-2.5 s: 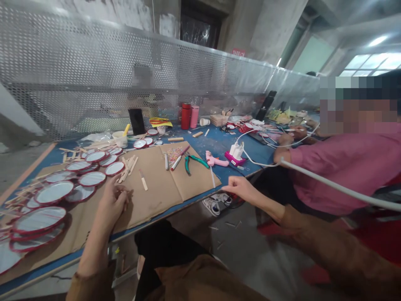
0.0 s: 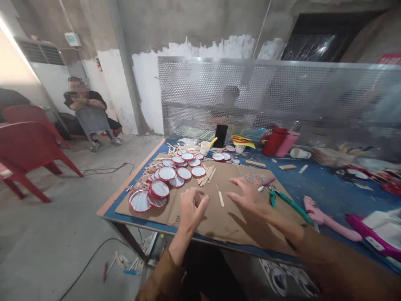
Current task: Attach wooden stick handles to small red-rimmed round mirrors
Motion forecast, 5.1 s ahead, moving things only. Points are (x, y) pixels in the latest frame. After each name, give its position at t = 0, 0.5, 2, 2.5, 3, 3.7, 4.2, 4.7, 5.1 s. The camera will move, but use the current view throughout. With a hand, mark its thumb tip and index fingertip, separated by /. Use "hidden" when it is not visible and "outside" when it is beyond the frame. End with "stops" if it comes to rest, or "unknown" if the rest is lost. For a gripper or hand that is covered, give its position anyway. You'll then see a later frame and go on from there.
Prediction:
small red-rimmed round mirror: (199, 171) (198, 168) (224, 206) (223, 199) stops
left hand: (205, 196)/(203, 195) (198, 192)/(198, 195) (226, 218)/(221, 200) (223, 209)/(220, 193) (223, 208)/(220, 192) (221, 208)/(217, 193) (222, 212)/(212, 188) (222, 208)/(218, 189) (221, 207)/(220, 192)
right hand: (228, 191)/(228, 181) (196, 175)/(200, 160) (227, 218)/(224, 189) (223, 209)/(223, 184) (223, 209)/(222, 184) (222, 212)/(219, 191) (223, 212)/(220, 190) (222, 211)/(219, 192) (222, 211)/(221, 194)

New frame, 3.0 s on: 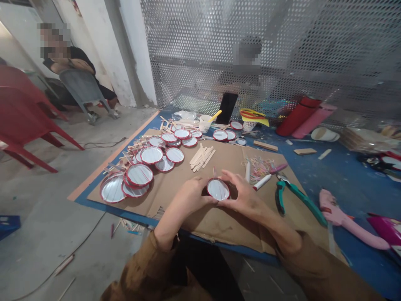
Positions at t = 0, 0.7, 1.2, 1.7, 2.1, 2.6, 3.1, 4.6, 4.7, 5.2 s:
small red-rimmed round mirror: (218, 190) (218, 190) (219, 190) (219, 190) (219, 189) (218, 189) (220, 191) (220, 192) (226, 182) (239, 172)
wooden stick handle with thin tip: (214, 174) (214, 174) (214, 174) (214, 174) (214, 174) (214, 174) (214, 174) (214, 174) (224, 167) (228, 168)
left hand: (217, 201)/(216, 180) (215, 200)/(212, 181) (216, 205)/(208, 175) (216, 200)/(215, 177) (215, 198)/(216, 180) (215, 199)/(215, 179) (220, 201)/(215, 176) (218, 198)/(212, 171) (211, 185)/(204, 165) (200, 177)/(204, 174)
right hand: (217, 201)/(220, 171) (216, 203)/(216, 179) (217, 204)/(217, 178) (215, 203)/(216, 180) (216, 202)/(217, 182) (216, 202)/(218, 182) (214, 201)/(219, 181) (216, 202)/(221, 183) (223, 191)/(224, 177) (243, 181)/(230, 171)

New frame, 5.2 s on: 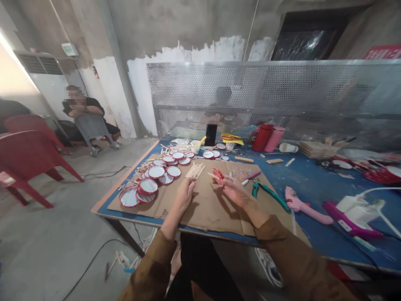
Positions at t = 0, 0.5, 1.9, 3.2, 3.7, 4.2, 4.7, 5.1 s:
small red-rimmed round mirror: (219, 176) (209, 196) (210, 191) stops
wooden stick handle with thin tip: (213, 176) (209, 184) (209, 181) stops
left hand: (193, 183)/(196, 181) (208, 203)/(208, 187) (198, 191)/(195, 201) (193, 185)/(193, 191) (197, 190)/(198, 191) (194, 189)/(195, 192) (195, 188)/(198, 191) (200, 196)/(201, 188)
right hand: (221, 180)/(214, 177) (208, 208)/(211, 190) (264, 208)/(263, 215) (198, 189)/(202, 199) (197, 188)/(201, 198) (197, 187)/(201, 198) (200, 185)/(199, 190) (205, 193)/(205, 199)

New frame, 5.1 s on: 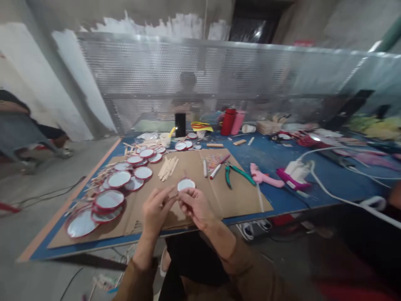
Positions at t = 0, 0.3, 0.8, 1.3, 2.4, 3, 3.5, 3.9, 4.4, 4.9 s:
left hand: (175, 195)/(175, 187) (178, 196)/(178, 192) (158, 189)/(162, 193) unknown
right hand: (179, 192)/(181, 198) (235, 223)/(238, 231) (295, 210)/(295, 213) (308, 232)/(303, 227) (279, 219)/(280, 220) (286, 229)/(287, 229) (255, 234)/(247, 230) (192, 193)/(190, 175) (190, 190)/(190, 170) (226, 159)/(230, 167)

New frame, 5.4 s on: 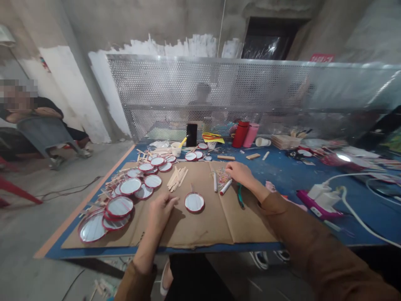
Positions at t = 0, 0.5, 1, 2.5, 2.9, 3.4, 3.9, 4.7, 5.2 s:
left hand: (175, 197)/(175, 205) (183, 199)/(186, 199) (181, 198)/(181, 205) (181, 206)/(184, 211) (183, 207)/(183, 214) (181, 202)/(180, 213) (180, 201)/(181, 211) (181, 202)/(183, 212) (179, 201)/(179, 210)
right hand: (228, 169)/(227, 172) (211, 167)/(213, 169) (171, 180)/(168, 181) (200, 135)/(204, 137) (217, 152)/(215, 153) (218, 161)/(216, 161) (201, 160)/(200, 162) (193, 165)/(195, 166) (233, 167)/(233, 168)

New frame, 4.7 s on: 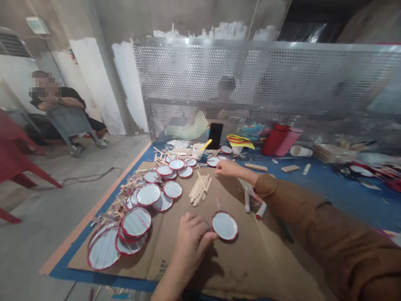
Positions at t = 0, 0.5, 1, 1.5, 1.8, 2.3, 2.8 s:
left hand: (216, 233)/(212, 240) (207, 224)/(205, 234) (205, 229)/(203, 236) (191, 292)/(208, 254) (195, 284)/(211, 255) (202, 288)/(212, 257) (214, 249)/(207, 252)
right hand: (216, 172)/(218, 173) (278, 185)/(276, 186) outside outside outside outside (249, 210)/(248, 215)

